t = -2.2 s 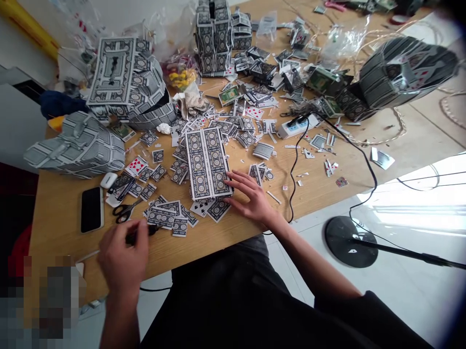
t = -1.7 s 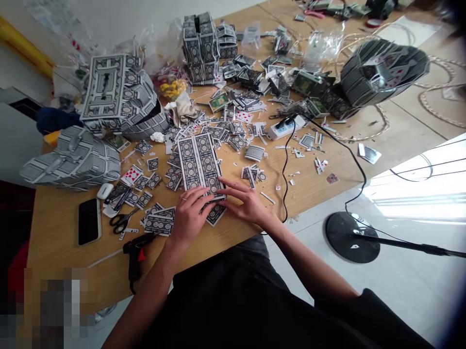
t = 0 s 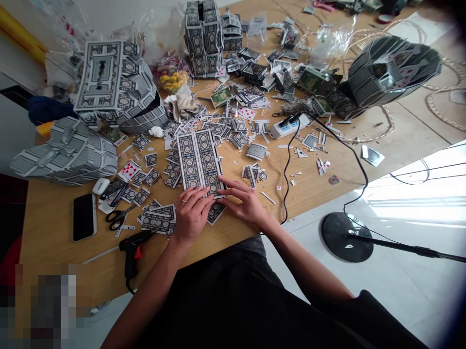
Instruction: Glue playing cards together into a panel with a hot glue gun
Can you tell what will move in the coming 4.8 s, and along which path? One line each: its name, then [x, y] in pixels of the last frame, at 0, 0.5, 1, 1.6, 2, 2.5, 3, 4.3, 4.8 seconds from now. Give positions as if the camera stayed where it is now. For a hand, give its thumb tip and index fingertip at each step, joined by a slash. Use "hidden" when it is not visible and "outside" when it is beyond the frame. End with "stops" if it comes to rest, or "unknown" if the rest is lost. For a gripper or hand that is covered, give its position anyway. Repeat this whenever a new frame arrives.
left hand: [211, 200]/[215, 198] [211, 200]/[215, 198] [210, 200]/[215, 198] [211, 200]/[215, 198] [210, 200]/[214, 198] [211, 200]/[214, 198] [211, 200]/[214, 198] [198, 219]/[197, 221] [201, 224]/[207, 225]

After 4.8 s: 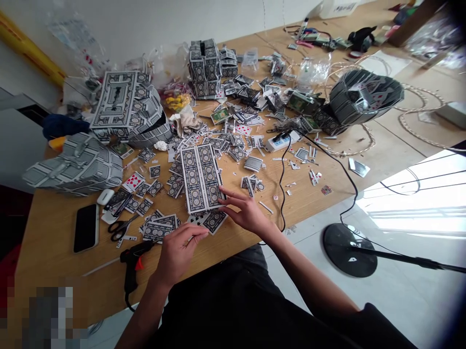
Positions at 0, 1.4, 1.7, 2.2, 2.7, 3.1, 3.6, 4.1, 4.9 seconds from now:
left hand: [203, 232]/[209, 233] [205, 237]/[204, 241] [199, 235]/[198, 245] [212, 212]/[214, 204] [213, 208]/[218, 206] stops

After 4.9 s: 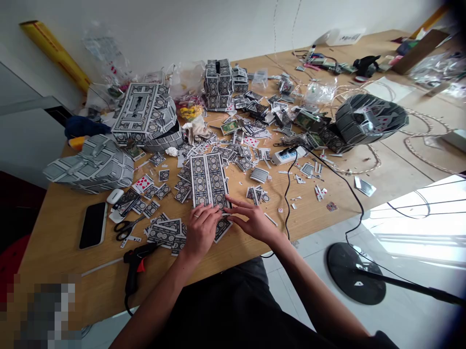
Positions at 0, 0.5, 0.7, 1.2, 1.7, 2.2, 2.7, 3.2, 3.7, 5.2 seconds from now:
rectangular playing-card panel: [209, 184] [209, 184] [209, 184] [209, 186] [216, 198] stops
black hot glue gun: [135, 260] [135, 260] [135, 260] [135, 260] [135, 260] [135, 258] [128, 263] [155, 247] [174, 239] [174, 242]
left hand: [218, 216]/[224, 214] [218, 215]/[223, 213] [218, 217]/[223, 213] [199, 221]/[189, 207] [186, 207]/[181, 194] [142, 257]/[130, 275] [145, 263]/[140, 269] [172, 247]/[165, 246] [185, 239]/[175, 229] [183, 245]/[179, 259]
right hand: [229, 218]/[223, 213] [228, 216]/[222, 213] [229, 216]/[222, 213] [226, 220]/[221, 217] [204, 251]/[197, 249] [227, 217]/[222, 217] [214, 219]/[208, 222] [214, 220]/[205, 221] [203, 229]/[199, 213] [202, 225]/[201, 214]

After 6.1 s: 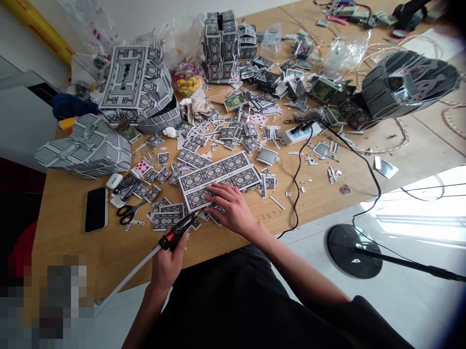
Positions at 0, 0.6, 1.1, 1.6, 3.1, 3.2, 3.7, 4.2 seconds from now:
black hot glue gun: [175, 234] [172, 237] [169, 239] [169, 239] [128, 242] [131, 245] [141, 249] [118, 255]
left hand: [186, 235]/[183, 244] [183, 237]/[180, 247] [181, 240]/[177, 249] [178, 240]/[176, 246] [119, 240]/[136, 260] [123, 240]/[137, 264] [146, 243]/[139, 261] [175, 224]/[171, 217]

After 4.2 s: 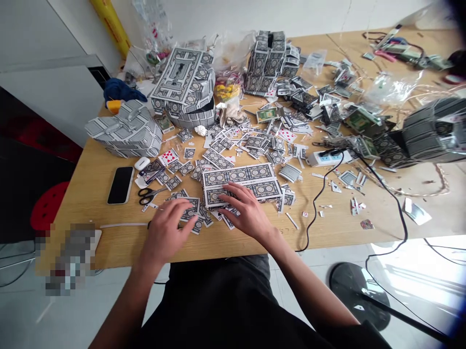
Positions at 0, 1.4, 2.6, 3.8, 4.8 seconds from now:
left hand: [194, 215]/[191, 207] [212, 209]/[215, 204] stops

